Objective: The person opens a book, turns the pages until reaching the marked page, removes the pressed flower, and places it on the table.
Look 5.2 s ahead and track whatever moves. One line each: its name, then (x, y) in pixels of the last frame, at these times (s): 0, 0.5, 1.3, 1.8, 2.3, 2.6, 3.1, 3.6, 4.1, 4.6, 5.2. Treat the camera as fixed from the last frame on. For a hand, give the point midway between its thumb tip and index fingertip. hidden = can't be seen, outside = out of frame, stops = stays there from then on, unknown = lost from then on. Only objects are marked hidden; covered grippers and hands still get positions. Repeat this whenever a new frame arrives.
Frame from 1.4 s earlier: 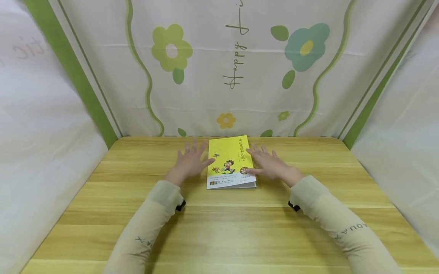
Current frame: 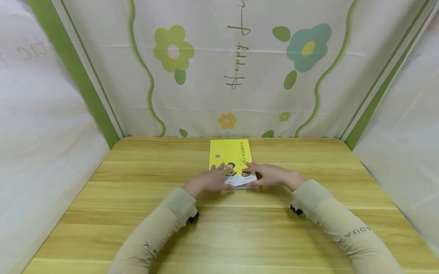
yellow children's book: (232, 162) (232, 162) (232, 162) (232, 162) (231, 162) (232, 162) (230, 162) (226, 162) (218, 163) stops
left hand: (235, 179) (235, 180) (235, 182) (236, 176) (234, 166) (230, 164) (220, 147) (211, 154) (204, 161) (206, 165) unknown
right hand: (245, 179) (244, 177) (244, 173) (252, 164) (246, 181) (247, 181) (247, 181) (247, 181) (247, 181) (247, 182) (249, 178)

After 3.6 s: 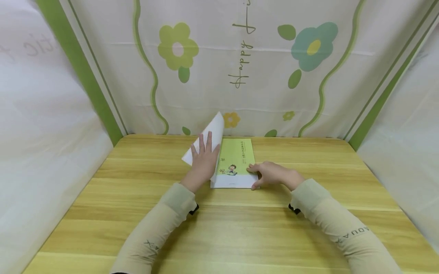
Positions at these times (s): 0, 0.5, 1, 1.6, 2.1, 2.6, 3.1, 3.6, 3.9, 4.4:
yellow children's book: (228, 161) (221, 162) stops
left hand: (213, 153) (207, 160) (209, 164) unknown
right hand: (250, 180) (249, 180) (250, 181) (252, 177) (252, 173) (248, 163) (240, 158) (228, 160) (222, 161) (209, 171)

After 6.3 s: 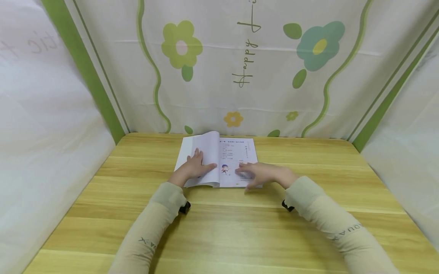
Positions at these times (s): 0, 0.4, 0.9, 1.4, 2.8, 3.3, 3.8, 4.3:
left hand: (207, 158) (210, 157) (208, 161) (205, 163) (205, 162) (205, 162) (203, 158) (199, 154)
right hand: (240, 182) (250, 183) (254, 181) (255, 174) (239, 155) (231, 151) (221, 164) (216, 177)

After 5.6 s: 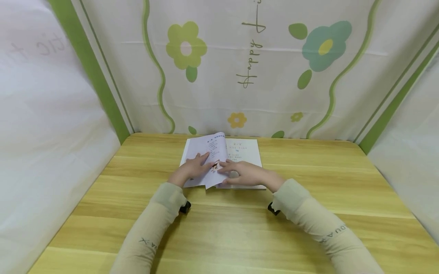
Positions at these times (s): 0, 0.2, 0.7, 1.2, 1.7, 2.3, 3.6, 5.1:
right hand: (220, 179) (227, 177) (246, 185) (251, 184) (252, 184) (255, 183) (257, 173) (233, 144)

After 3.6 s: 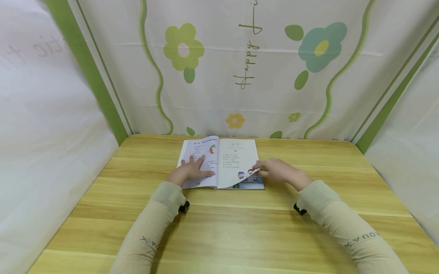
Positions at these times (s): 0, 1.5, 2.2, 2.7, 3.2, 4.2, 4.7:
left hand: (208, 165) (206, 163) (200, 158) (201, 154) (201, 159) stops
right hand: (255, 173) (231, 145) (214, 166) (213, 175) (213, 179) (213, 182) (229, 181)

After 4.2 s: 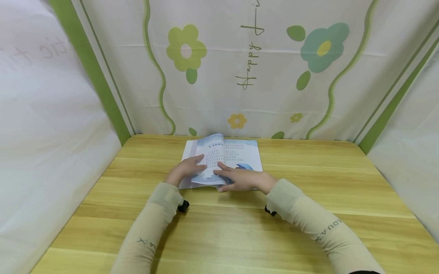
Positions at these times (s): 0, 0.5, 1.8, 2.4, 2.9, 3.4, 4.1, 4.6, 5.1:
right hand: (215, 182) (230, 181) (253, 184) (258, 182) (258, 180) (259, 172) (250, 153) (234, 153) (216, 174)

